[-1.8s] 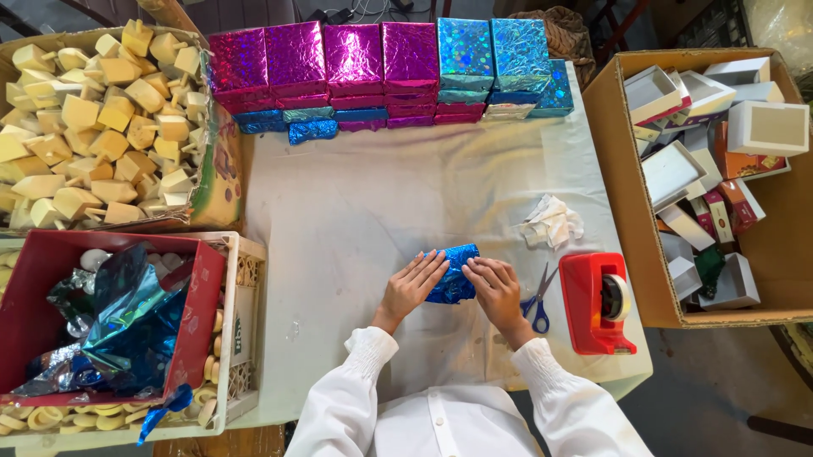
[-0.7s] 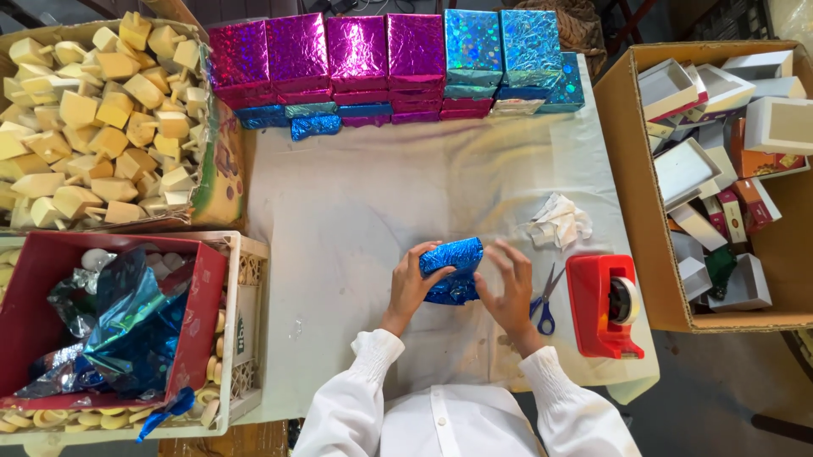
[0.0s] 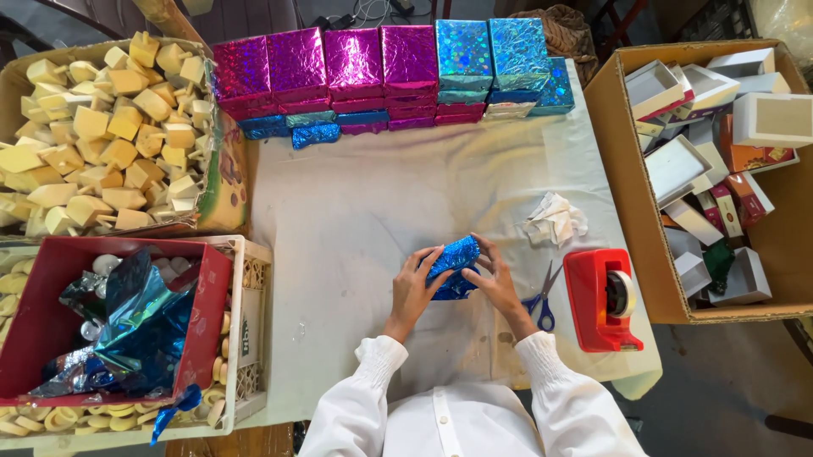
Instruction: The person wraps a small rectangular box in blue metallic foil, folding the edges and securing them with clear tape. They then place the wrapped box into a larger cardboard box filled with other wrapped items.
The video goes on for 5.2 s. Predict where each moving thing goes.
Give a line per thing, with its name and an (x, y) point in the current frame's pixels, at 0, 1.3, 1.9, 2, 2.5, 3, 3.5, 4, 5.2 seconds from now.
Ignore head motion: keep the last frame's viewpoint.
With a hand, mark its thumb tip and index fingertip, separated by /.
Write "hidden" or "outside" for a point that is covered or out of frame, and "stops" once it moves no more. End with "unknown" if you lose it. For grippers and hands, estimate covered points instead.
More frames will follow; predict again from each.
strip of clear tape: hidden hidden hidden hidden (660, 348) (655, 342) (652, 359) (643, 372) (475, 315)
left hand: (451, 270)/(441, 245) (417, 263)/(415, 260) (412, 268)/(410, 269) (413, 268)/(411, 269) (429, 269)/(426, 268) (430, 268)/(427, 267) (432, 266)/(429, 265) (432, 265)/(430, 264) (422, 268)/(416, 268)
right hand: (463, 272)/(474, 233) (509, 265)/(538, 241) (617, 308)/(633, 301) (667, 318)/(682, 316) (651, 346)/(659, 352) (663, 353)/(658, 351) (659, 364)/(679, 355) (651, 373)/(665, 377) (477, 327)/(477, 318)

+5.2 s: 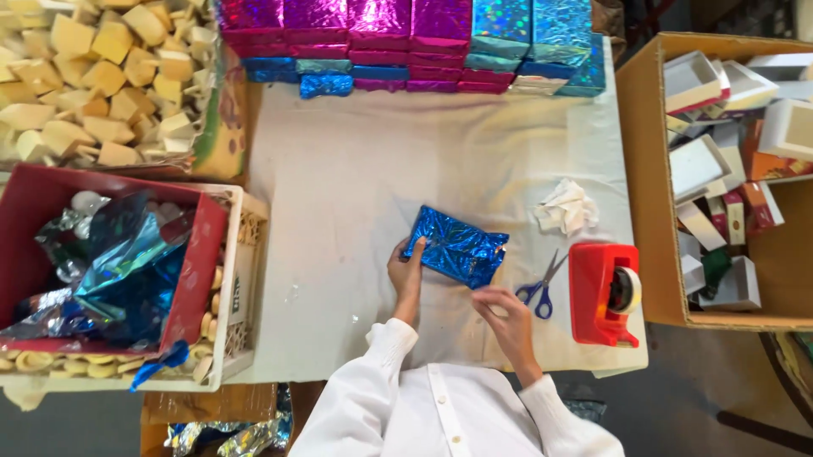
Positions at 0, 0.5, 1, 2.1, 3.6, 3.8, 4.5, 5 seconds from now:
strip of clear tape: (474, 293) (434, 240) (428, 239) hidden hidden hidden hidden hidden
strip of clear tape: hidden hidden hidden hidden (665, 327) (653, 339) (637, 354) (572, 403)
left hand: (421, 240)/(414, 239) (424, 240)/(417, 239) (424, 240)/(416, 238) (424, 242)/(416, 240) (437, 240)/(433, 238) (437, 240)/(432, 238) (434, 240)/(428, 239) (428, 245)/(422, 244)
right hand: (475, 305)/(475, 296) (437, 243)/(439, 234) (433, 241)/(436, 234) (460, 243)/(463, 230) (680, 335)/(670, 334) (659, 349)/(659, 342) (645, 359)/(667, 362) (577, 411)/(573, 399)

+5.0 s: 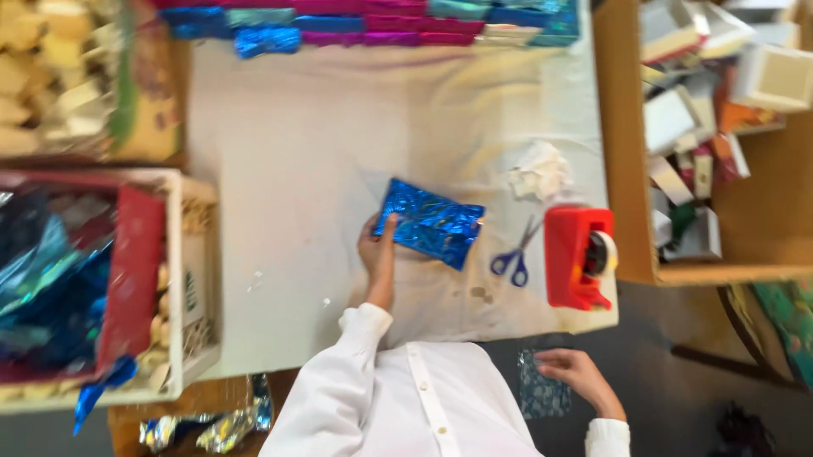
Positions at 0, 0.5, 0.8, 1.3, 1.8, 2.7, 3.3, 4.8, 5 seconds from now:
small box wrapped in blue foil: (429, 223) (419, 211) (418, 212) (412, 214) (413, 214) (416, 219) (421, 215) (418, 211) (415, 208)
strip of clear tape: (537, 362) (410, 230) (393, 210) (389, 206) (387, 205) hidden hidden hidden hidden
left hand: (392, 217)/(385, 215) (388, 211)/(378, 209) (385, 209)/(377, 206) (382, 207)/(374, 204) (381, 206)/(374, 204) (380, 208)/(375, 206) (378, 213)/(382, 209) (395, 221)/(382, 186) (395, 208)/(385, 195)
right hand: (542, 370)/(538, 358) (414, 246)/(412, 238) (400, 210)/(400, 199) (393, 204)/(407, 189) (385, 203)/(396, 185) (400, 191)/(408, 194) (427, 267)/(432, 267) (437, 229)/(445, 176) (439, 220)/(444, 182)

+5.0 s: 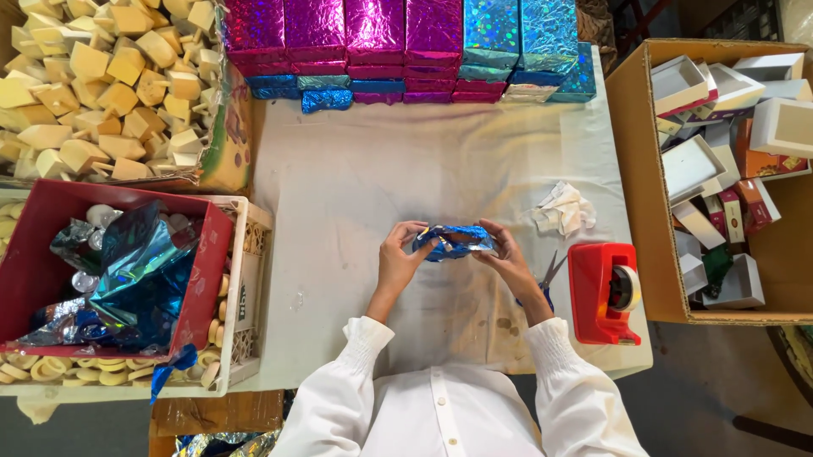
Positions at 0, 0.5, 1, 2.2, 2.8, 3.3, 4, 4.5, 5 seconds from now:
left hand: (435, 240)/(426, 228) (397, 233)/(406, 228) (423, 241)/(417, 231) (476, 233)/(461, 224) (468, 236)/(459, 228) (406, 231)/(399, 208) (431, 223)/(416, 213) (416, 194)/(402, 187) (432, 237)/(414, 217)
right hand: (475, 254)/(480, 220) (474, 249)/(479, 223) (484, 237)/(477, 224) (472, 238)/(476, 225) stops

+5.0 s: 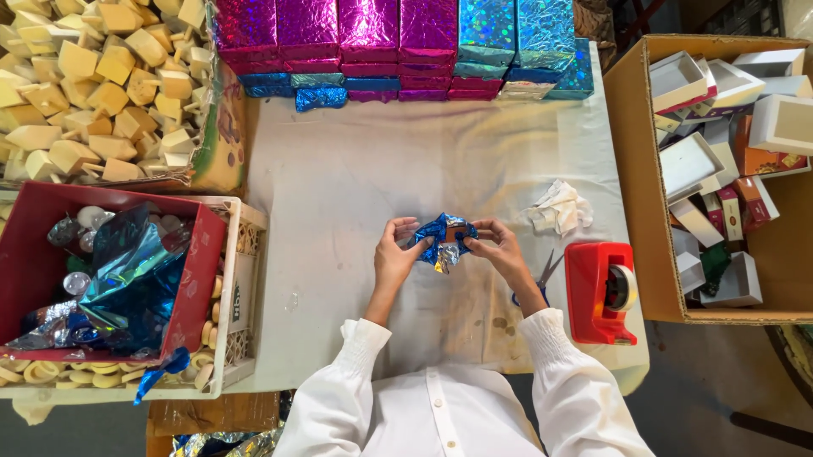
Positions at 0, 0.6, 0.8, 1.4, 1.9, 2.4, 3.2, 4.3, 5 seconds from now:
left hand: (431, 240)/(412, 220) (439, 240)/(445, 227) (436, 239)/(443, 228) (426, 256)/(426, 248) (431, 240)/(415, 206) (433, 240)/(420, 209) (434, 261)/(432, 227) (458, 228)/(446, 227) (437, 240)/(432, 231)

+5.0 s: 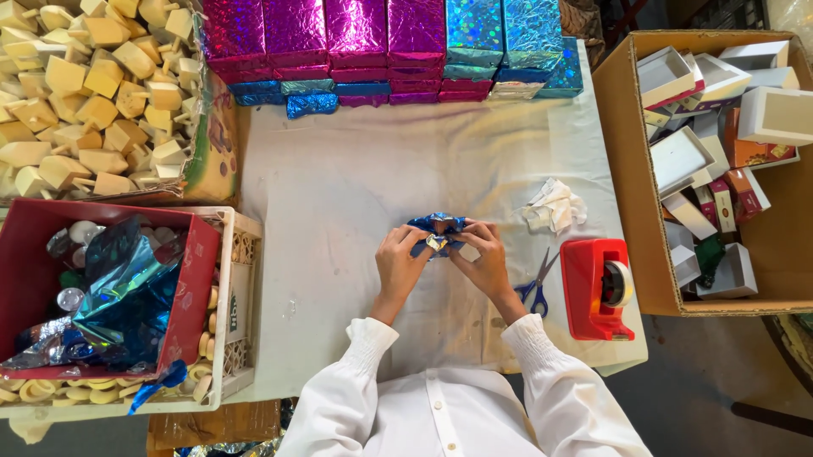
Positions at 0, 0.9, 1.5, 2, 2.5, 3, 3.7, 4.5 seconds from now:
left hand: (431, 243)/(426, 234) (432, 233)/(428, 218) (430, 239)/(431, 231) (431, 233)/(434, 214) (428, 234)/(434, 224) (425, 235)/(436, 228) (428, 241)/(438, 225) (434, 238)/(431, 214)
right hand: (450, 248)/(452, 236) (447, 240)/(454, 232) (455, 235)/(458, 209) (466, 232)/(470, 206) (459, 236)/(452, 223) (459, 239)/(454, 229) (462, 234)/(457, 227) (454, 233)/(448, 222)

